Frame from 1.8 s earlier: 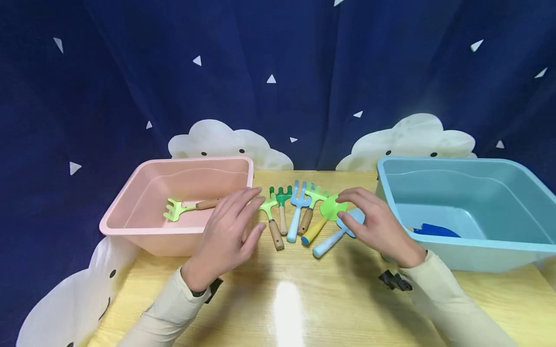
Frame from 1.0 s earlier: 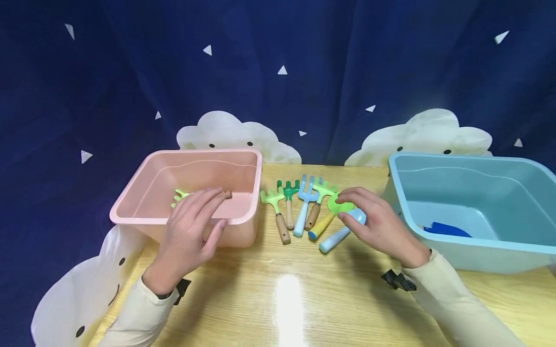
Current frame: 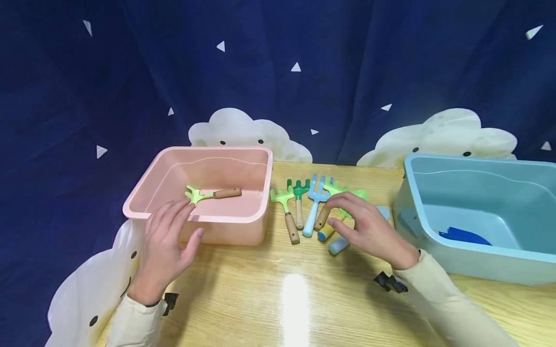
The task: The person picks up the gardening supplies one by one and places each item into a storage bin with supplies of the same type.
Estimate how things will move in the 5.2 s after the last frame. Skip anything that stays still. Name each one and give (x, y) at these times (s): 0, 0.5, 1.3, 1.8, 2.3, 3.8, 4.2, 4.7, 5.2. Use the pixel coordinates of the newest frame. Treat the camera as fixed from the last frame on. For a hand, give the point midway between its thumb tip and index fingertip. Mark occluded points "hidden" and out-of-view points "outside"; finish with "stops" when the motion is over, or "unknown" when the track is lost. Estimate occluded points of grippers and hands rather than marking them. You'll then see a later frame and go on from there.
right hand: (328, 215) (316, 219) (310, 223) (307, 226) (297, 231) (290, 225) (290, 221) (291, 217) (291, 217)

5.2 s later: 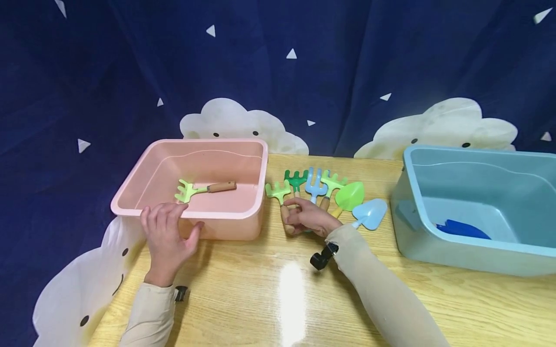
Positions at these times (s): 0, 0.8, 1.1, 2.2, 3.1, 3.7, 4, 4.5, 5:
light green toy rake with wooden handle: (283, 207) (283, 207) (283, 207) (302, 203) (317, 191) (306, 175) (292, 169) (274, 150) (249, 145)
right hand: (287, 212) (286, 214) (286, 214) (308, 212) (327, 206) (319, 190) (309, 186) (287, 166) (262, 160)

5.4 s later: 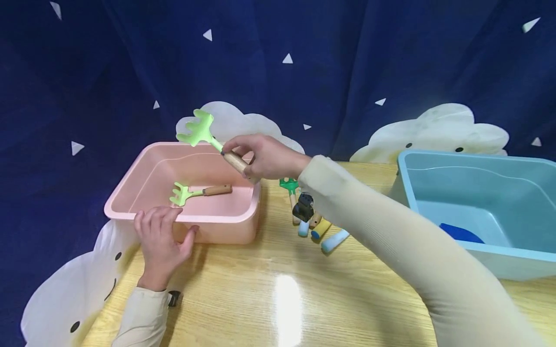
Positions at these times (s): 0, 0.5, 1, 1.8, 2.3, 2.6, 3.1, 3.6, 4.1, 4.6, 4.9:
light green toy rake with wooden handle: (222, 150) (206, 158) (201, 167) (202, 178) (198, 184) (212, 211) stops
right hand: (238, 164) (222, 170) (219, 177) (220, 188) (215, 191) (214, 180) (258, 155) (294, 162) (297, 179) (296, 194) (293, 199)

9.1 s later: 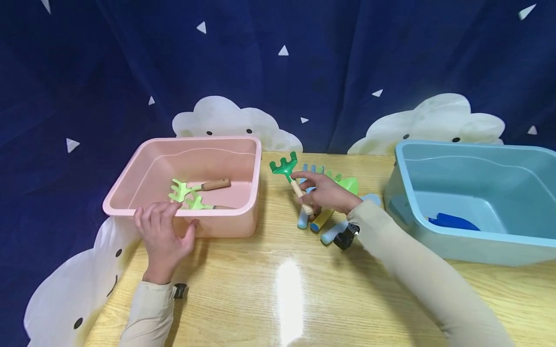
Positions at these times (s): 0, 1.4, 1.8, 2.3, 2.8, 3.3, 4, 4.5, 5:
dark green toy rake with wooden handle: (294, 183) (287, 177) (281, 169) (249, 161) (215, 156) (205, 157) (201, 164) (208, 193) (208, 193)
right hand: (298, 187) (298, 185) (291, 178) (263, 166) (228, 161) (216, 162) (212, 165) (216, 165) (267, 148)

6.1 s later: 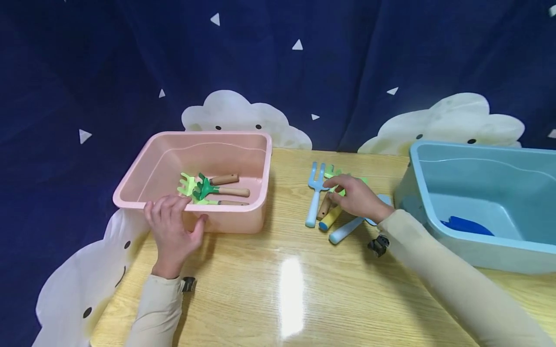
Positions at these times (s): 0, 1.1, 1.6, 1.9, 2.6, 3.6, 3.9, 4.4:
light blue toy garden fork: (316, 195) (316, 195) (316, 195) (316, 194) (305, 195) (309, 190) stops
right hand: (329, 190) (315, 203) (313, 204) (313, 201) (314, 199) (315, 193) (314, 194) (316, 198)

